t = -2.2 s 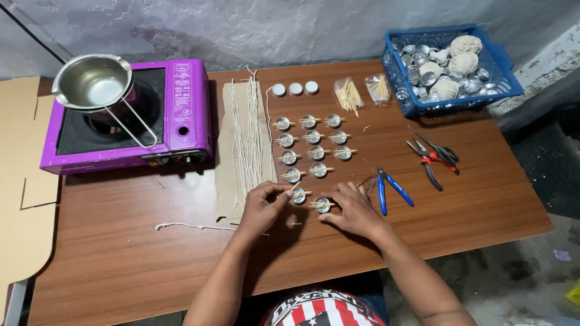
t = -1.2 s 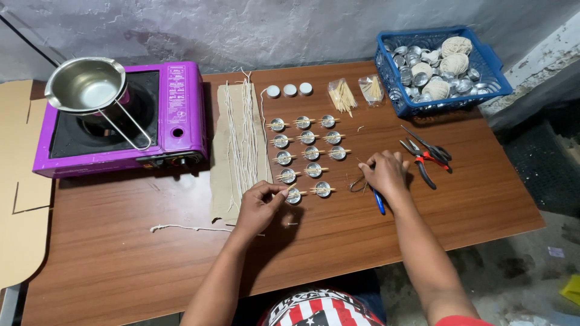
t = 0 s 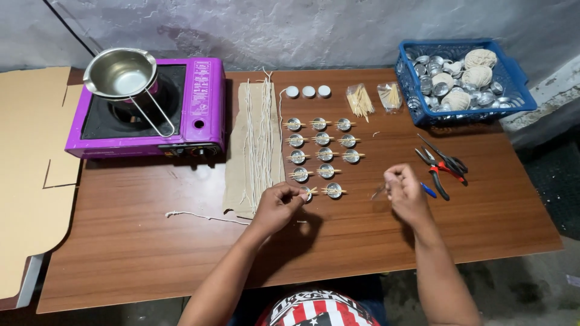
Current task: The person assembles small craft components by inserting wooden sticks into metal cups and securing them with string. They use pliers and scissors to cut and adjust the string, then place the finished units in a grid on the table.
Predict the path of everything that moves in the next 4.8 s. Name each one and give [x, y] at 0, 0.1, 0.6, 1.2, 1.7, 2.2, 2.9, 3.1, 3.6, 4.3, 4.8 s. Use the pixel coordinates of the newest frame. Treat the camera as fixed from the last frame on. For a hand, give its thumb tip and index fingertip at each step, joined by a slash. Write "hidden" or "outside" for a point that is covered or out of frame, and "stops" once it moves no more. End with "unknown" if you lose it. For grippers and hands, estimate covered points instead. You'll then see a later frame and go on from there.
pair of wooden toothpicks: [308, 193] [313, 198] [319, 213] [316, 216] [317, 221] [319, 238] [314, 230] [314, 224] [320, 229] [326, 231] [330, 240]
coil of thin wire: [378, 192] [360, 227] [321, 241] [322, 242] hidden hidden hidden hidden hidden hidden hidden
left hand: [305, 199]/[307, 196] [308, 205]/[311, 201] [315, 218]/[318, 212] [314, 221]/[314, 215] [316, 223]/[319, 218] [314, 243]/[314, 245] [314, 233]/[313, 233] [311, 227]/[313, 228] [315, 230]/[317, 230] [320, 233]/[320, 235] [326, 248]/[325, 250]
right hand: [390, 177]/[387, 175] [356, 197]/[353, 195] [324, 213]/[322, 211] [320, 222]/[319, 220] [319, 226]/[317, 223] [322, 234]/[318, 235] [320, 229]/[324, 232] [319, 227]/[317, 227] [324, 233]/[323, 233] [328, 233]/[327, 234] [335, 235]/[335, 234]

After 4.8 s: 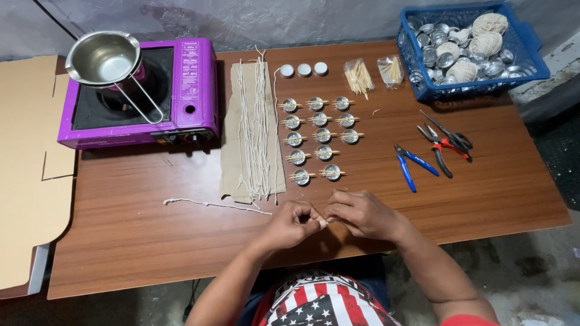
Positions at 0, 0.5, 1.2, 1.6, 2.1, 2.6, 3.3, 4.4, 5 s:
pair of wooden toothpicks: [326, 221] [319, 202] [327, 199] [331, 195] [325, 186] [322, 185] [322, 185] [319, 178] [315, 185]
coil of thin wire: hidden hidden [352, 202] [351, 204] [346, 187] [344, 181] [343, 180] [397, 143] [405, 128]
blue-handled wire cutters: [409, 163] [409, 163] [409, 163] [407, 159] [387, 202] [343, 220] [342, 215] [388, 158] [395, 144]
left hand: [322, 229]/[321, 231] [317, 207]/[321, 206] [322, 203]/[325, 201] [325, 200]/[328, 197] [321, 190]/[323, 188] [318, 187]/[320, 190] [319, 188]/[320, 189] [317, 181]/[317, 179] [311, 188]/[313, 186]
right hand: [331, 216]/[331, 214] [325, 208]/[321, 204] [344, 209]/[343, 201] [398, 171]/[423, 152] [399, 201]/[366, 192] [348, 211]/[324, 216] [344, 209]/[324, 214] [383, 160]/[384, 160] [391, 152]/[407, 136]

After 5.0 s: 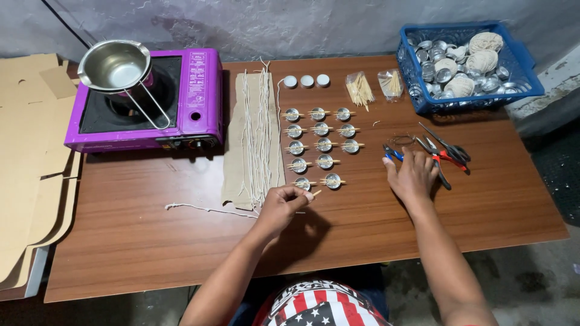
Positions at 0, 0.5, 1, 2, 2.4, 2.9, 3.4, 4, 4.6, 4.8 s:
pair of wooden toothpicks: [314, 195] [321, 211] [315, 214] [314, 217] [313, 217] [314, 221] [313, 216] [317, 215] stops
left hand: [311, 197]/[312, 196] [316, 213]/[318, 213] [319, 218]/[320, 215] [323, 220]/[324, 217] [323, 221]/[324, 213] [323, 222]/[323, 216] [319, 218]/[320, 213] stops
right hand: [389, 164]/[405, 149] [327, 208]/[323, 208] [328, 212]/[327, 213] [327, 214]/[326, 215] [326, 215]/[328, 217] [328, 216]/[331, 221] [327, 214]/[329, 219] [329, 214]/[329, 216] stops

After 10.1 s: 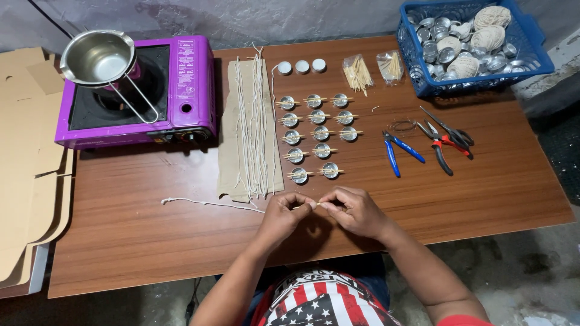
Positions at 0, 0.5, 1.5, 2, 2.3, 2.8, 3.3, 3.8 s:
pair of wooden toothpicks: [315, 205] [318, 201] [314, 209] [318, 207] [317, 209] [311, 205] [321, 196] [315, 181]
left hand: [317, 207]/[317, 205] [314, 203]/[316, 204] [315, 214]/[314, 210] [316, 212]/[318, 212] [318, 214]/[317, 220] [318, 212]/[317, 206] [313, 198]/[315, 194] [310, 186]/[311, 182]
right hand: [323, 203]/[322, 202] [324, 203]/[324, 202] [324, 205]/[322, 205] [325, 204]/[321, 205] [324, 205]/[320, 207] [327, 202]/[326, 201] [335, 195]/[332, 190] [434, 154]/[442, 153]

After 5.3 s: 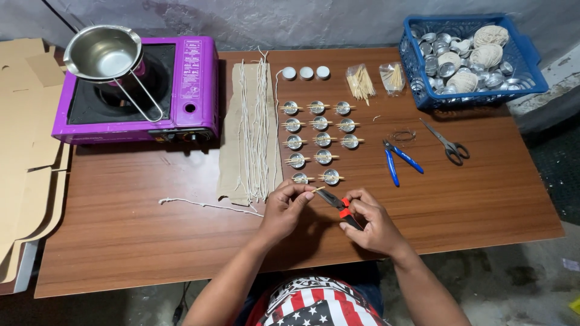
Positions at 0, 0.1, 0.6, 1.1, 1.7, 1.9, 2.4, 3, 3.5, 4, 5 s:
pair of wooden toothpicks: [315, 190] [315, 190] [316, 190] [318, 189] [318, 191] [318, 191] [318, 191] [319, 191] [319, 191] [317, 193] [322, 221]
red and black needle-nose pliers: [345, 208] [345, 208] [346, 209] [347, 210] [345, 212] [344, 213] [342, 216] [340, 219] [340, 219] [345, 217] [345, 222]
left hand: [313, 194]/[314, 189] [313, 194]/[314, 189] [314, 194]/[315, 189] [316, 195]/[316, 190] [316, 195]/[316, 190] [313, 196]/[314, 192] [313, 197]/[314, 192] [314, 197]/[315, 194] [314, 197]/[313, 194] [315, 197]/[316, 195] [319, 225]/[318, 221]
right hand: [342, 226]/[352, 221] [343, 227]/[353, 222] [345, 223]/[354, 221] [344, 217]/[355, 223] [343, 224]/[355, 225] [340, 229]/[354, 227] [338, 230]/[349, 230] [335, 232]/[349, 234] [336, 231]/[352, 233] stops

